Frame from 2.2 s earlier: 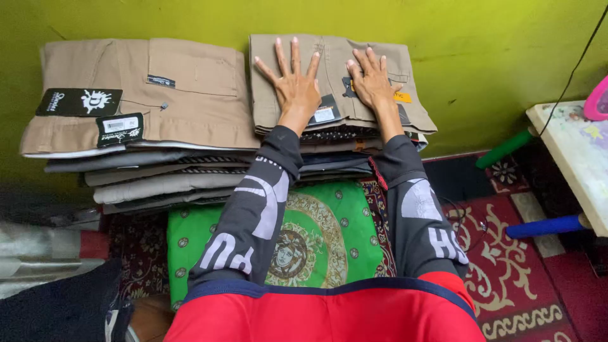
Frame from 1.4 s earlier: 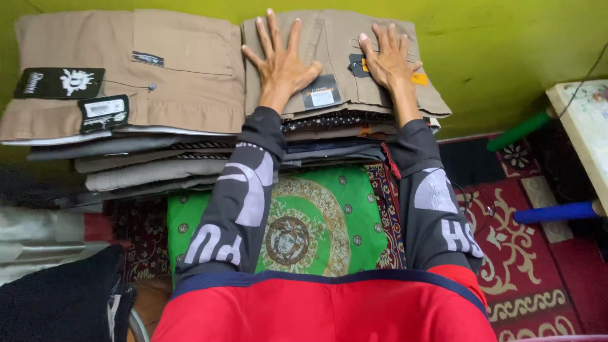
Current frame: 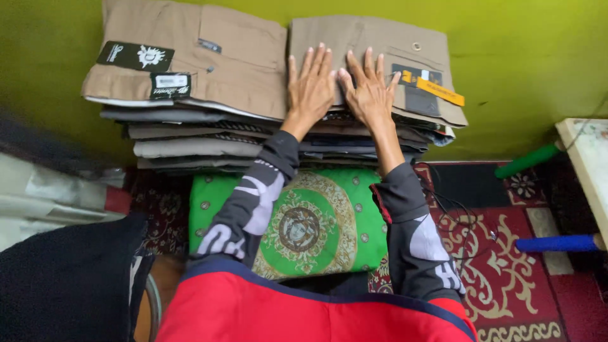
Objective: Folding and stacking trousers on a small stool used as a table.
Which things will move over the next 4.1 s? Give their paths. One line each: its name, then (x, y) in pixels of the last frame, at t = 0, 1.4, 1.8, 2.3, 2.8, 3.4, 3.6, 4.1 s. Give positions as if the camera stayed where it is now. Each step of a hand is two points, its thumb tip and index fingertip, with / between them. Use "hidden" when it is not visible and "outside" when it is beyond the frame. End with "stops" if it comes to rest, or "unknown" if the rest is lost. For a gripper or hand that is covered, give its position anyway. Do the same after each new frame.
black short trousers: (67, 283) outside outside outside outside (129, 332) (209, 330) (274, 270)
left hand: (332, 73)/(327, 49) (119, 315)/(115, 315) outside outside outside (1, 317)/(2, 300) (56, 286)/(71, 266) (201, 301)/(215, 295)
right hand: (341, 74)/(350, 52) (150, 270)/(153, 256) (129, 254)/(142, 244) (74, 282)/(81, 277) (19, 288)/(14, 292) (343, 160)/(336, 164) (457, 188)/(447, 198) (381, 286)/(388, 298)

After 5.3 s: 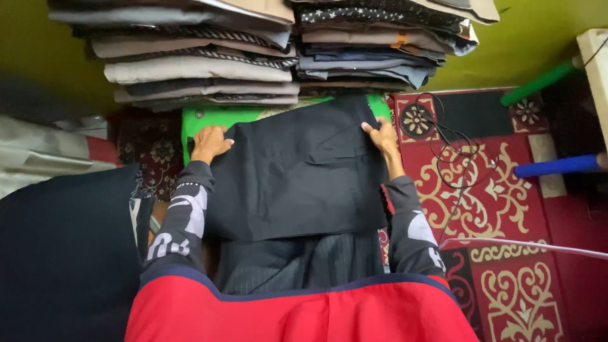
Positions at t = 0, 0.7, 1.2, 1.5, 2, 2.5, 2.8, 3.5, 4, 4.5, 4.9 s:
black short trousers: (295, 173) (299, 168) (300, 183) (297, 180) (297, 179) (300, 180) (302, 196) (311, 210) (307, 210) (315, 211) (312, 212)
left hand: (233, 143)/(226, 130) (231, 142)/(224, 124) (289, 160)/(279, 139) (203, 149)/(197, 140) (205, 148)/(199, 142) (226, 159)/(230, 160) (323, 262)/(324, 255) (274, 201)/(269, 180) (273, 205)/(272, 180) (326, 195)/(324, 178) (250, 193)/(233, 172)
right hand: (364, 126)/(376, 120) (375, 126)/(390, 120) (318, 158)/(320, 142) (318, 156)/(319, 139) (318, 155)/(320, 138) (320, 154)/(323, 138) (332, 153)/(347, 141) (359, 234)/(362, 218) (397, 175)/(402, 165) (344, 184)/(356, 166) (342, 186)/(355, 166)

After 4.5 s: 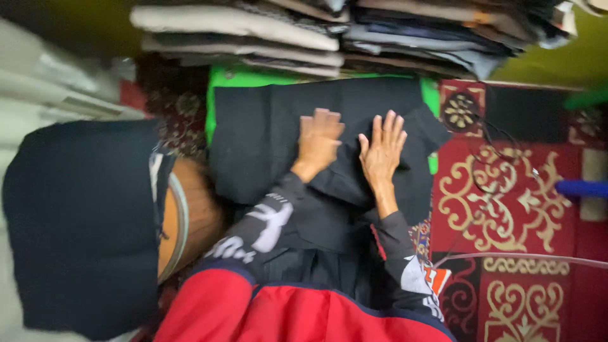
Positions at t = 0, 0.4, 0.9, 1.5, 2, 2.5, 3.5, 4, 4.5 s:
black short trousers: (325, 160) (322, 160) (326, 163) (318, 159) (313, 155) (314, 155) (317, 162) (316, 155) (312, 149)
left hand: (340, 145)/(341, 125) (260, 130)/(244, 104) (308, 140)/(301, 112) (324, 138)/(331, 117) (385, 126)/(404, 114) (392, 119)/(410, 101) (285, 129)/(277, 102) (336, 135)/(348, 118) (393, 125)/(413, 113)
right hand: (362, 136)/(379, 116) (359, 137)/(377, 117) (360, 141)/(377, 121) (356, 145)/(373, 126) (356, 146)/(375, 128) (357, 148)/(374, 130) (357, 146)/(374, 130) (357, 143)/(383, 127) (361, 144)/(386, 129)

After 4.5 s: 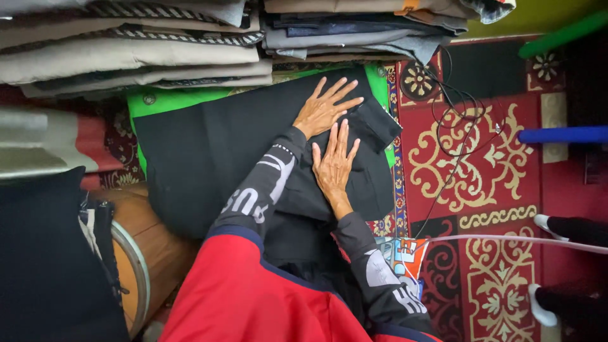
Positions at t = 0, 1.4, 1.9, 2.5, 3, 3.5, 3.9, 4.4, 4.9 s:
left hand: (345, 116)/(363, 101) (315, 150)/(324, 136) (308, 151)/(325, 139) (307, 152)/(325, 140) (308, 151)/(324, 139) (335, 114)/(345, 105) (323, 115)/(348, 110) (330, 126)/(344, 101) (301, 154)/(297, 129)
right hand: (315, 145)/(337, 125) (355, 124)/(362, 119) (343, 119)/(351, 105) (349, 118)/(351, 112) (342, 115)/(351, 113) (341, 115)/(346, 114) (334, 124)/(341, 118) (312, 140)/(316, 135) (313, 133)/(320, 128)

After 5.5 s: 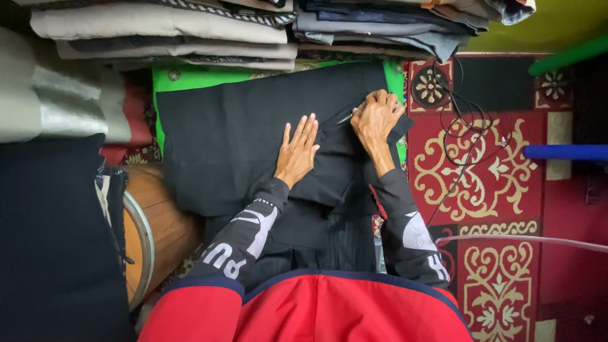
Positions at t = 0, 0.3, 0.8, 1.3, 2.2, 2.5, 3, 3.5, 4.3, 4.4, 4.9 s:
left hand: (317, 147)/(315, 121) (316, 145)/(315, 121) (313, 147)/(327, 126) (311, 146)/(326, 130) (307, 148)/(328, 129) (307, 148)/(327, 129) (302, 148)/(327, 125) (305, 149)/(328, 126) (311, 147)/(319, 120) (311, 147)/(319, 120) (294, 134)/(286, 106)
right hand: (357, 111)/(365, 105) (356, 112)/(363, 106) (344, 121)/(351, 120) (340, 121)/(348, 120) (348, 120)/(354, 115) (370, 107)/(379, 104) (378, 112)/(381, 102) (339, 119)/(336, 102) (371, 88)/(386, 80) (360, 87)/(374, 77) (335, 105)/(351, 80)

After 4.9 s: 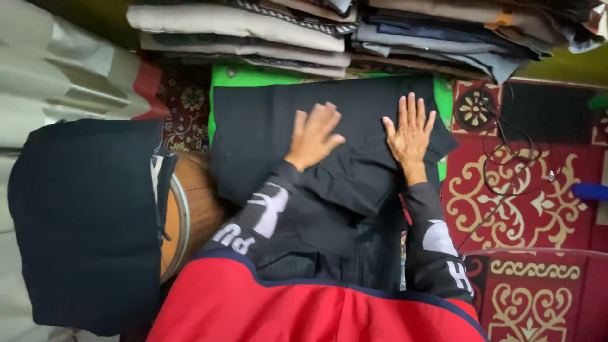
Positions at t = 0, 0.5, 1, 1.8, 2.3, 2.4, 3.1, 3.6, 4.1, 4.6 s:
black short trousers: (325, 157) (325, 156) (328, 159) (334, 158) (328, 136) (329, 140) (338, 144) (336, 138) (339, 137) (343, 140)
left hand: (340, 140)/(337, 113) (303, 146)/(299, 119) (283, 151)/(269, 123) (255, 127)/(265, 120) (240, 174)/(238, 151) (238, 162)/(231, 144) (271, 101)/(259, 86) (345, 199)/(352, 174) (326, 192)/(331, 173) (289, 148)/(284, 152)
right hand: (384, 118)/(403, 96) (385, 116)/(405, 95) (390, 179)/(416, 174) (307, 124)/(309, 117) (256, 159)/(265, 134) (249, 202)/(253, 161) (391, 170)/(394, 170) (396, 155)/(399, 157) (396, 156)/(400, 157) (372, 161)/(381, 149)

